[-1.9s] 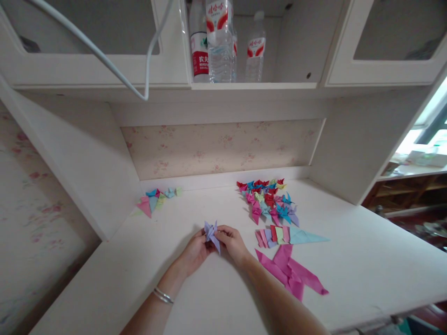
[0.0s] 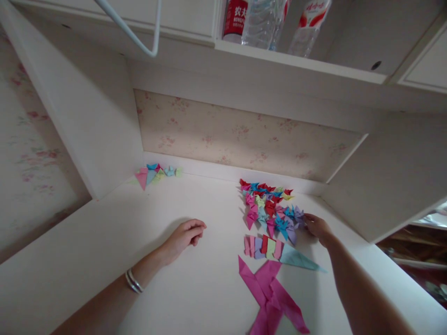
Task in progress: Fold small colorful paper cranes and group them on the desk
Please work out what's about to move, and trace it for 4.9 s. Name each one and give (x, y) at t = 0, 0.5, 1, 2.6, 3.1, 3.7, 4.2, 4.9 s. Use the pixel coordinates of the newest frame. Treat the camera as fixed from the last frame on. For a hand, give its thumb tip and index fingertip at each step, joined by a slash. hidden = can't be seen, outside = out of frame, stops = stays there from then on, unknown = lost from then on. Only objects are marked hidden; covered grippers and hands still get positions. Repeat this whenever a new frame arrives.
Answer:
light blue paper crane: (170, 171) (170, 171) (170, 171) (180, 172) (214, 217) (213, 230) (218, 230) (281, 220)
left hand: (205, 230)/(206, 230) (204, 232)/(206, 231) (204, 233)/(206, 232) (178, 182)/(182, 179) (197, 222)/(212, 220) (204, 223)/(207, 218) (217, 222)/(219, 226) (281, 213)/(280, 215)

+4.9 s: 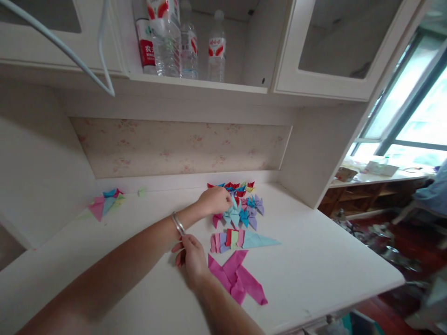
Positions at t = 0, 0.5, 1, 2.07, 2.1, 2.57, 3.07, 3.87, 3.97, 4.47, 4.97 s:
light blue paper crane: (233, 210) (264, 216) stops
small light green paper crane: (142, 193) (142, 193) (142, 193) (142, 193) (142, 193) (142, 193) (142, 193) (141, 193) (141, 191) (144, 190) (149, 199)
left hand: (229, 204)/(231, 207) (258, 210)/(258, 209) (252, 205)/(253, 205) (146, 248)/(150, 248) (146, 248)/(150, 248) (148, 247)/(155, 246) unknown
right hand: (182, 235)/(179, 242) (175, 242)/(172, 247) (175, 250)/(173, 247) (150, 219)/(149, 218) (148, 218)/(147, 215) (135, 204)/(138, 202) (132, 202)/(138, 199) (128, 200)/(135, 196) (130, 199)/(136, 195) (139, 199)/(141, 198) (151, 206)/(145, 203)

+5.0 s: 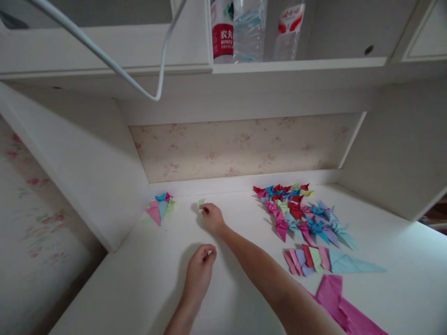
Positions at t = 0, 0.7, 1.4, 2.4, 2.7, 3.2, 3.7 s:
small light green paper crane: (201, 204) (226, 255) stops
left hand: (215, 250)/(216, 250) (219, 254)/(219, 253) (218, 256)/(218, 260) (218, 256)/(218, 259) (216, 254)/(215, 258) (215, 253)/(215, 256) (218, 255)/(216, 252)
right hand: (206, 212)/(200, 208) (233, 254)/(229, 249) (233, 252)/(231, 247) (234, 250)/(232, 252) (234, 250)/(232, 251) (235, 251)/(235, 251) (234, 252)/(231, 254)

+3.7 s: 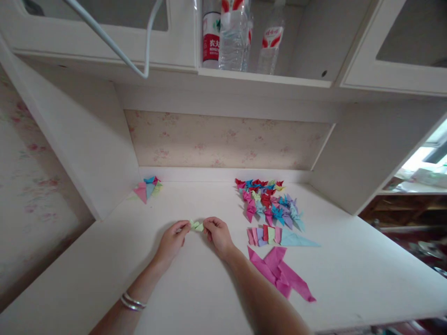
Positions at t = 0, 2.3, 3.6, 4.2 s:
small light green paper crane: (197, 226) (285, 185) hidden hidden
left hand: (191, 224)/(191, 224) (196, 228)/(198, 232) (192, 233)/(197, 234) (188, 227)/(191, 227)
right hand: (204, 224)/(203, 225) (285, 181)/(285, 182) (192, 301)/(181, 310) (195, 299)/(185, 307)

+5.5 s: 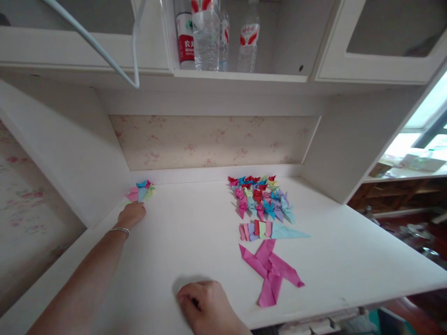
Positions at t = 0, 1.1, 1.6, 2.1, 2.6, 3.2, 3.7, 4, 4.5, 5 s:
light blue folded paper triangle: (142, 195) (148, 195) (213, 218) (213, 218) (207, 210) (199, 227) (204, 227) (194, 222) (197, 224) (198, 220)
right hand: (186, 299)/(175, 303) (184, 242)/(181, 241) (209, 214)/(205, 213) (205, 218)/(203, 215) (202, 219)/(199, 224) (200, 228)/(202, 214) (205, 223)/(205, 215) (207, 218)/(204, 220) (201, 222)/(205, 229) (200, 221)/(202, 228)

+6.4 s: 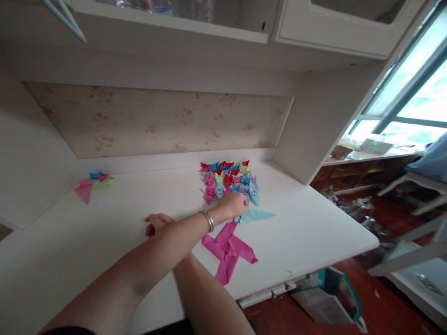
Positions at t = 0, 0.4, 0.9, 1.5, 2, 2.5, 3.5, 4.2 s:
pink folded paper triangle: (84, 193) (84, 193) (84, 193) (84, 193) (84, 193) (91, 191) (138, 225) (136, 226)
left hand: (246, 208)/(247, 208) (242, 209)/(241, 206) (195, 196)/(189, 207) (115, 220)/(102, 233) (124, 224)/(118, 234) unknown

